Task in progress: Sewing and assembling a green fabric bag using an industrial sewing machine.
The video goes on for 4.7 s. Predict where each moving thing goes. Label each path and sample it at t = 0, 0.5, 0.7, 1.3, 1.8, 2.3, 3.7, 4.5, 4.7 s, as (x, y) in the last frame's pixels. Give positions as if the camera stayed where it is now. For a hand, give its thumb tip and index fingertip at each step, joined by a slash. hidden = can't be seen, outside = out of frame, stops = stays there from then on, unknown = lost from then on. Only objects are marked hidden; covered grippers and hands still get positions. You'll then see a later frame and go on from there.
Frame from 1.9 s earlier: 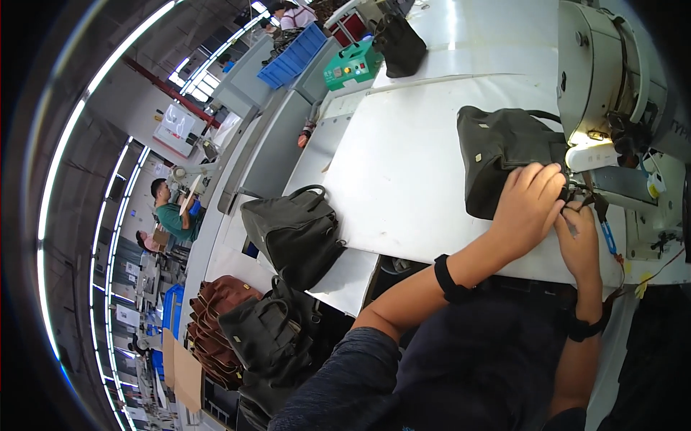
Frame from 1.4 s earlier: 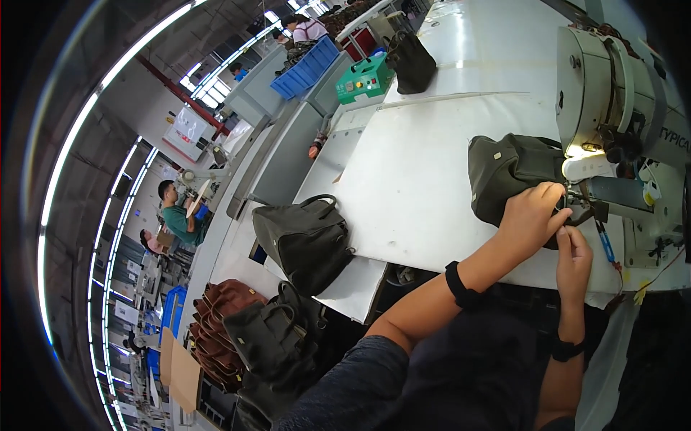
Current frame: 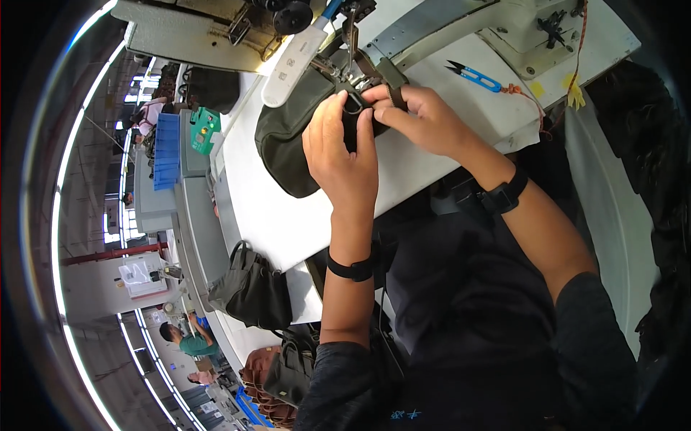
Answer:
olive green fabric handbag: (306, 135) (311, 131) (304, 134) (305, 130) (308, 122) (309, 113) (307, 98) (299, 95) (296, 98)
left hand: (365, 114)/(343, 95) (362, 110)/(349, 107) (361, 113)/(351, 115) (349, 98)/(341, 100) (341, 88)/(335, 89) (339, 94)/(328, 82) (363, 123)/(358, 86) (345, 115)/(350, 91) (346, 113)/(350, 90)
right hand: (376, 114)/(366, 106) (371, 107)/(359, 99) (374, 109)/(363, 100) (373, 98)/(366, 92) (369, 95)/(364, 87) (381, 97)/(377, 94) (385, 62)/(399, 75) (372, 42)/(356, 54) (357, 20)/(340, 40)

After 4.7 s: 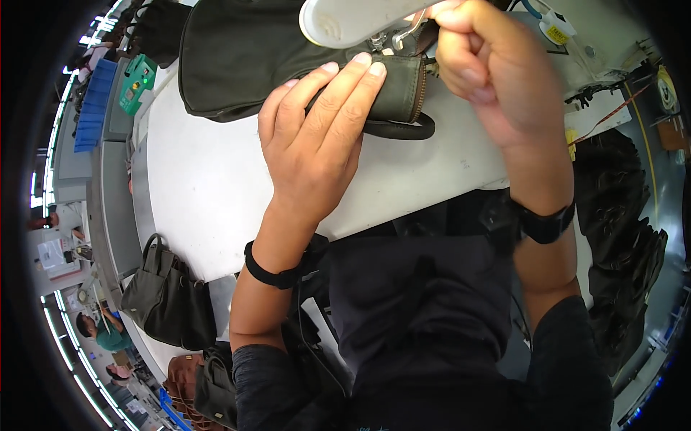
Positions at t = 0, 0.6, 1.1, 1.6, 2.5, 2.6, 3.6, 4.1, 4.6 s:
olive green fabric handbag: (286, 62) (287, 71) (284, 70) (284, 70) (322, 49) (330, 48) (331, 46) (318, 40) (315, 40)
left hand: (349, 105)/(374, 76) (361, 122)/(384, 67) (361, 112)/(383, 66) (375, 111)/(378, 75) (323, 76)/(327, 46) (325, 76)/(334, 47) (348, 96)/(374, 72) (349, 98)/(375, 76) (343, 101)/(371, 74)
right hand: outside/(408, 7) (415, 82)/(407, 62) (412, 81)/(402, 60) (414, 79)/(404, 59) (365, 113)/(346, 109) (365, 110)/(344, 106) (390, 79)/(392, 108) (391, 84)/(391, 111) (394, 82)/(385, 110)

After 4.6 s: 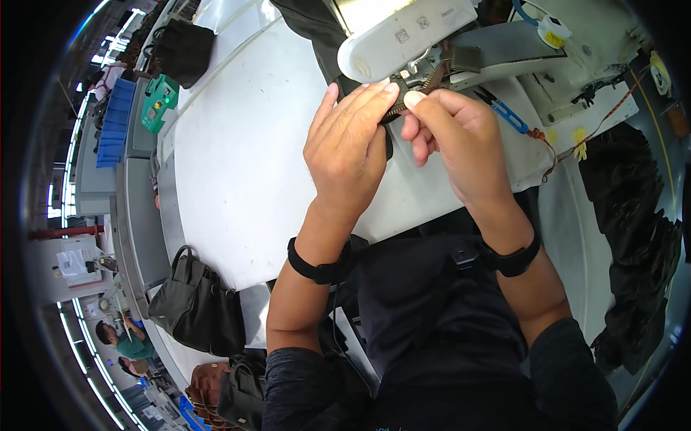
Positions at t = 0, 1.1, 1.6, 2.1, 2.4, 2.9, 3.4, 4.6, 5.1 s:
olive green fabric handbag: (340, 59) (348, 43) (372, 64) (266, 64) (252, 148) (265, 163) (267, 164) (193, 183) (250, 164)
blue thread snips: (504, 112) (504, 112) (504, 112) (504, 112) (504, 112) (500, 101) (415, 151) (505, 108) (515, 111)
left hand: (369, 114)/(393, 89) (377, 101)/(395, 78) (356, 108)/(380, 52) (290, 100)/(297, 82) (307, 185)/(320, 150) (346, 205)/(358, 173) (346, 202)/(357, 172) (252, 165)/(235, 132) (249, 255)/(178, 235)

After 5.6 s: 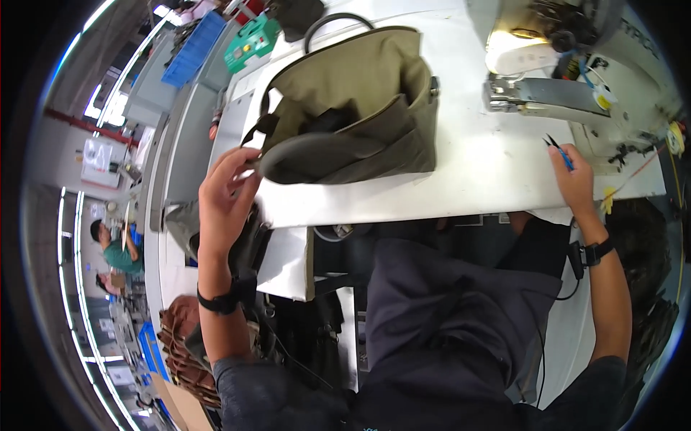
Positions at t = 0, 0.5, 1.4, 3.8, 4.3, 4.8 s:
olive green fabric handbag: (351, 108) (357, 127) (376, 247) outside (315, 11) (336, 13)
blue thread snips: (560, 153) (566, 155) (563, 152) (559, 167) (571, 184) (569, 160)
left hand: (257, 175)/(256, 153) (290, 204)/(269, 187) (320, 283)/(304, 261) outside outside (263, 122)/(244, 124)
right hand: (553, 150)/(559, 156) (558, 151)/(562, 157) (555, 148)/(561, 152) (558, 169)/(564, 174) (565, 182)/(569, 183) (564, 156)/(565, 158)

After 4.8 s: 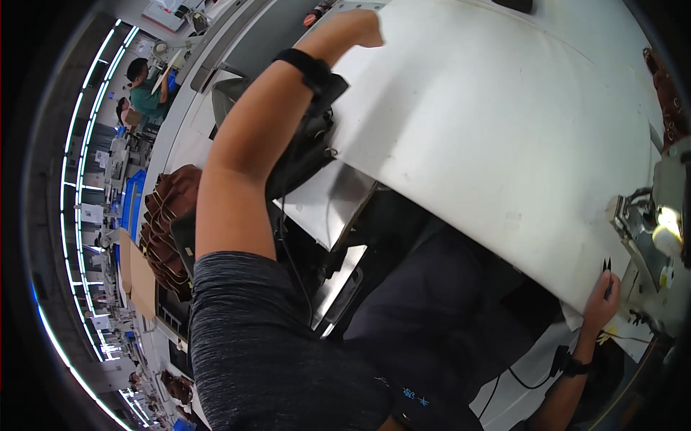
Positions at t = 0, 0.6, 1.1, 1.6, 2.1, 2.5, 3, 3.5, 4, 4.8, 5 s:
olive green fabric handbag: (292, 140) (294, 110) (404, 26) (549, 152) (500, 171) (513, 215) (510, 201) (515, 211) (510, 215) (531, 208) (535, 272)
blue thread snips: (608, 280) (607, 274) (617, 264) stops
left hand: (384, 43)/(361, 33) (298, 37)/(295, 48) outside (463, 217)/(477, 195) (432, 224)/(454, 210) (467, 280)/(469, 296) (468, 255)/(480, 278) (487, 281)/(481, 298) (494, 307)/(514, 308) (516, 259)/(546, 249) (550, 213)/(559, 209)
right hand: (607, 275)/(606, 274) (607, 266)/(607, 266) (612, 266)/(622, 259) (567, 200)/(584, 186) (563, 210)/(560, 211) (524, 269)/(543, 260) (518, 302)/(534, 298) (531, 295)/(543, 295) (543, 297)/(549, 290) (542, 261)/(561, 242) (566, 243)/(571, 230)

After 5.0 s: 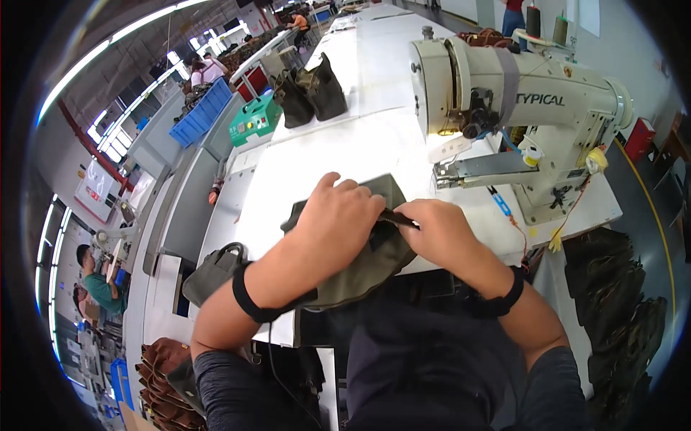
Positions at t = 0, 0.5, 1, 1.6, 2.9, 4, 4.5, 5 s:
olive green fabric handbag: (351, 242) (361, 242) (361, 239) (359, 237) (363, 235) (365, 242) (375, 236) (361, 252)
left hand: (360, 218)/(368, 213) (390, 210)/(398, 194) (388, 207)/(398, 196) (394, 203)/(396, 194) (389, 194)/(388, 190) (396, 210)/(397, 203) (404, 204)/(399, 202) (400, 219)/(402, 212)
right hand: (401, 225)/(400, 216) (405, 215)/(411, 213) (414, 214)/(414, 209) (410, 204)/(414, 205) (409, 203)/(407, 196) (414, 215)/(414, 216) (417, 208)/(411, 203) (418, 224)/(423, 223)

